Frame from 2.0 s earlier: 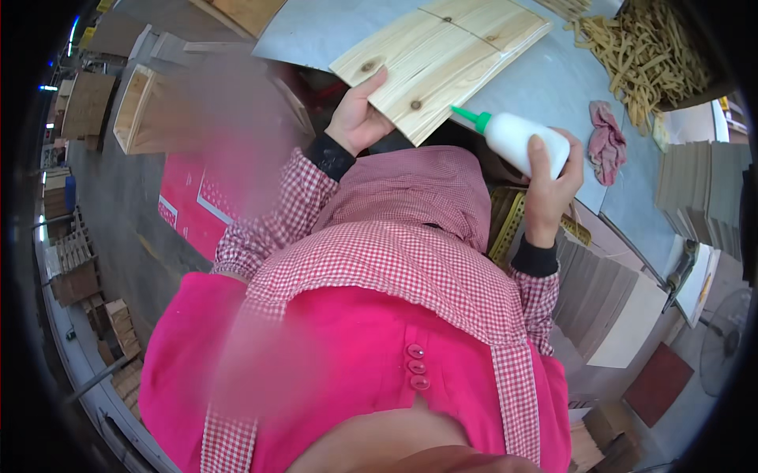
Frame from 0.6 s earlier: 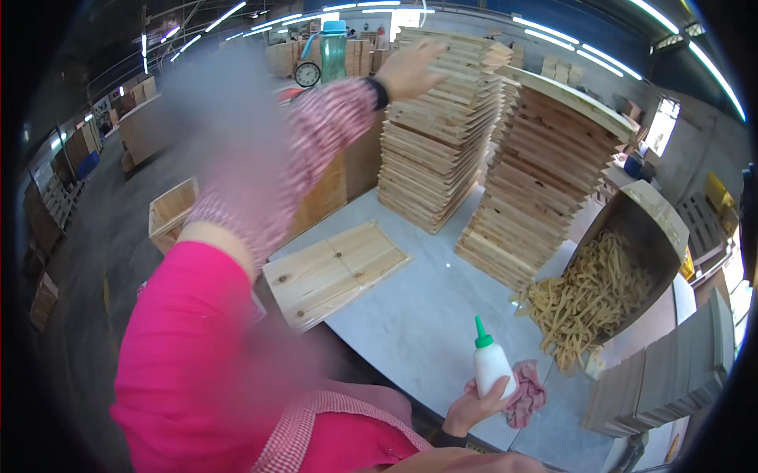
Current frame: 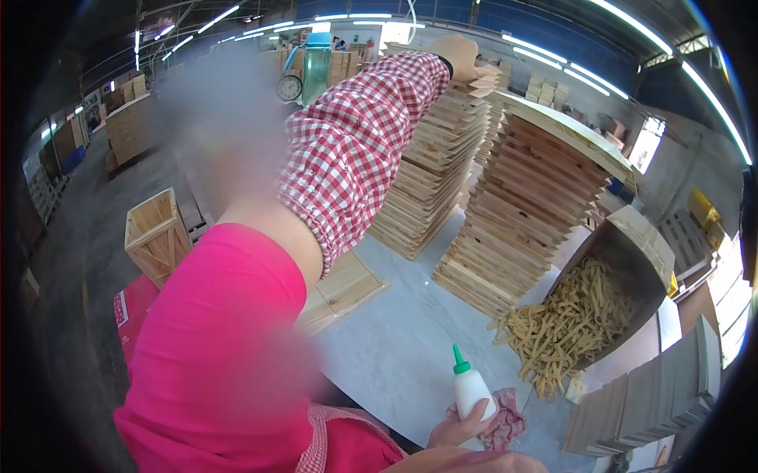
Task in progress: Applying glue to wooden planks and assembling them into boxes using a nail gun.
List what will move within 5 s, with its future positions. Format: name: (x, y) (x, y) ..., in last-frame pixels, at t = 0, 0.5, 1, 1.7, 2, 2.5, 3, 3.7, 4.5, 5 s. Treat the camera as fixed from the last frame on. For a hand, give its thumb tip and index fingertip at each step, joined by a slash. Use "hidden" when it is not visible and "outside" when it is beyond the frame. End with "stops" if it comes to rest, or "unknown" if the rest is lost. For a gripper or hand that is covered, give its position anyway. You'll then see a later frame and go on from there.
white glue bottle with green nozzle: (473, 393) (477, 386) (492, 397) (508, 391) (486, 336) (465, 331) (467, 325) (501, 365) (440, 385) (490, 427)
grooved wooden plank with two brown streak knots: (474, 67) (447, 55) (317, 25) (380, 389) (384, 389) (369, 385) (372, 381) (372, 381) (365, 382) (377, 387)
grooved wooden plank with small central knot: hidden (451, 65) hidden hidden hidden hidden hidden (452, 330) stops
left hand: (485, 75)/(465, 63) (424, 61)/(419, 45) (291, 36)/(289, 30) (335, 390)/(344, 384) (324, 400)/(334, 403) (318, 407)/(325, 402) (328, 400)/(336, 391) (332, 398)/(340, 392) (338, 402)/(346, 396) (335, 397)/(350, 394)
right hand: (488, 402)/(485, 397) (493, 397)/(489, 392) (515, 415)/(512, 399) (527, 403)/(520, 389) (502, 337)/(505, 334) (474, 332)/(481, 330) (472, 319)/(487, 319) (501, 359)/(520, 356) (439, 383)/(462, 374) (500, 424)/(511, 421)

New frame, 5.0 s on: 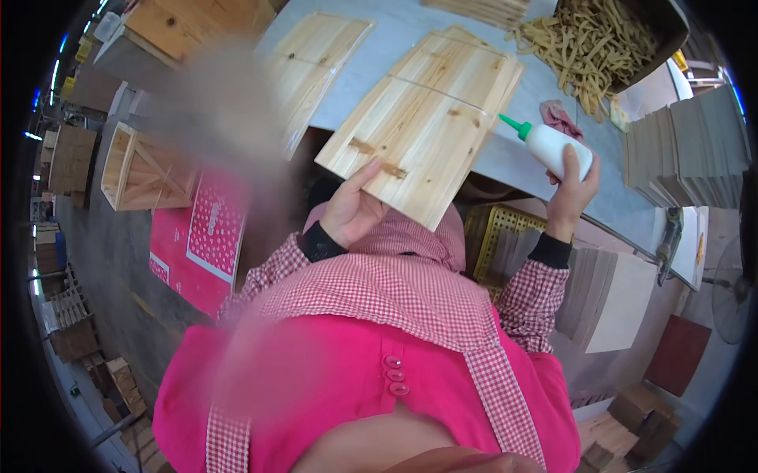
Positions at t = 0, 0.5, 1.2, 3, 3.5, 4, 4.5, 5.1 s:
white glue bottle with green nozzle: (555, 150) (567, 90) (546, 161) (545, 110) (513, 52) (565, 103) (476, 92) (554, 165)
grooved wooden plank with small central knot: (507, 80) (507, 80) (507, 80) (507, 80) (507, 80) (475, 102) (447, 137) (467, 149)
left hand: (376, 163)/(390, 155) (370, 165)/(386, 156) (373, 156)/(385, 140) outside (362, 188)/(381, 197) (391, 163)/(411, 169) (407, 166)/(422, 169) (406, 166)/(420, 164)
right hand: (566, 144)/(574, 142) (577, 88)/(578, 96) (559, 150)/(563, 146) (552, 111)/(558, 113) (512, 52)/(531, 47) (568, 100)/(586, 103) (477, 86)/(498, 78) (559, 161)/(575, 159)

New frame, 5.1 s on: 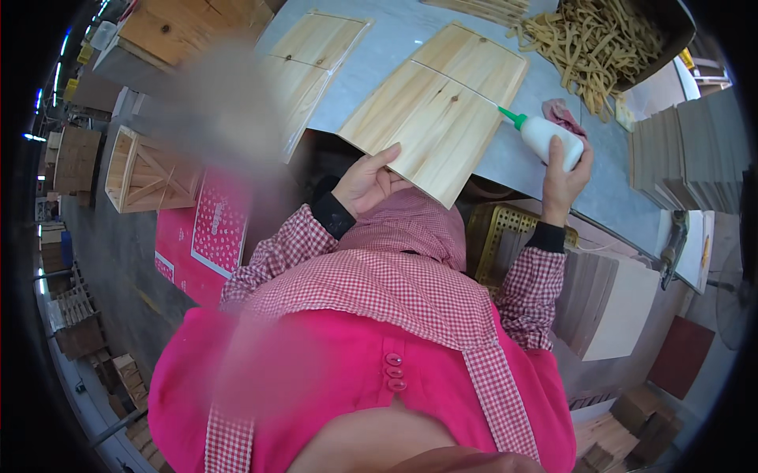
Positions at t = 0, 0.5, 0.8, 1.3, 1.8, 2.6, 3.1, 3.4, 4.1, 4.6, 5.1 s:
white glue bottle with green nozzle: (550, 141) (579, 90) (575, 82) (550, 149) (519, 201) (626, 137) (633, 148) stops
grooved wooden plank with small central knot: (436, 110) (466, 95) (469, 92) (446, 103) (429, 116) (443, 67) (366, 24) (291, 61) (139, 168) (216, 114) (380, 47)
grooved wooden plank with yellow stripes: hidden hidden hidden hidden hidden hidden hidden hidden outside (457, 116) (457, 112)
left hand: (395, 146)/(410, 144) (379, 140)/(397, 135) (378, 142)/(397, 137) (379, 130)/(398, 124) (384, 127)/(401, 122) (387, 142)/(403, 135) (361, 119)/(382, 107) (335, 119)/(356, 98) (236, 158)/(247, 124) (281, 151)/(271, 118) (369, 126)/(365, 103)
right hand: (556, 138)/(573, 137) (595, 90)/(594, 97) (581, 78)/(593, 91) (564, 143)/(573, 143) (535, 196)/(550, 187) (618, 138)/(629, 152) (609, 102)/(625, 93) unknown

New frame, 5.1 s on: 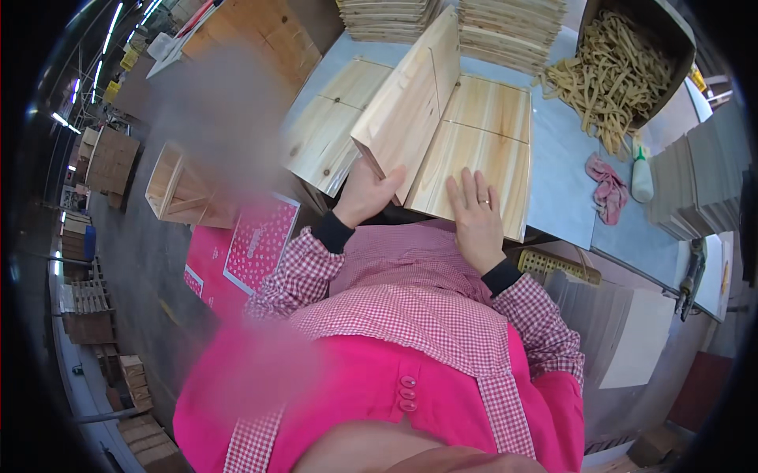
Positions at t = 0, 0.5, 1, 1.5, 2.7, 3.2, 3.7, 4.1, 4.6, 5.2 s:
grooved wooden plank with small central knot: (409, 106) (403, 108) (400, 116) (402, 106) (398, 102) (396, 102) (404, 105) (411, 103) (413, 116) (412, 124)
small square plywood panel: (637, 341) (637, 341) (641, 330) (663, 292) (493, 53) (492, 52) (487, 53) (485, 53) (492, 52) (492, 52)
left hand: (399, 165)/(396, 144) (383, 175)/(376, 159) (384, 164)/(378, 141) (405, 167)/(399, 175) (393, 186)/(388, 160) (390, 191)/(384, 167) (396, 196)/(390, 168) (396, 197)/(393, 173) (392, 209)/(392, 169) (408, 272)/(421, 263)
right hand: (463, 214)/(456, 179) (602, 181)/(606, 178) (621, 309)/(652, 307) (660, 323)/(665, 314) (509, 33)/(511, 25) (508, 29)/(512, 30) (493, 50)/(505, 37) (494, 53)/(503, 45) unknown

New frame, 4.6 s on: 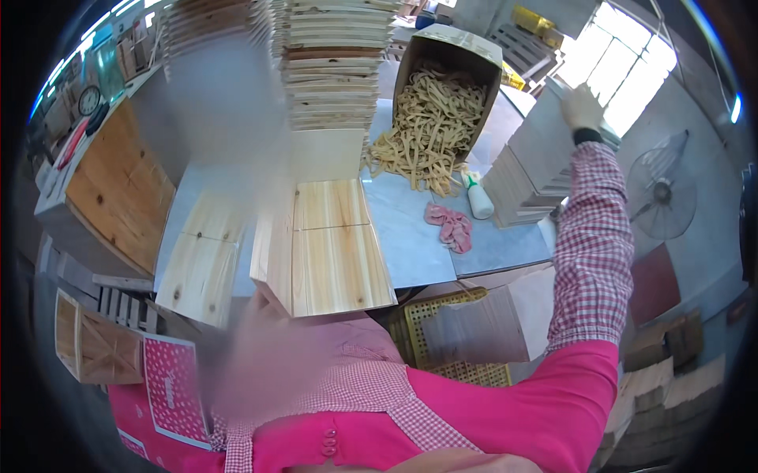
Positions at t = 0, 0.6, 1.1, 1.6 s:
larger square plywood panel: (583, 109) (492, 89) (371, 282) (338, 213)
left hand: (285, 322)/(271, 287) (325, 367)/(331, 356) (378, 291)/(385, 275) (302, 329)/(286, 316)
right hand: (571, 91)/(573, 92) (552, 82)/(551, 81) (409, 302)/(396, 276) (386, 195)/(393, 178)

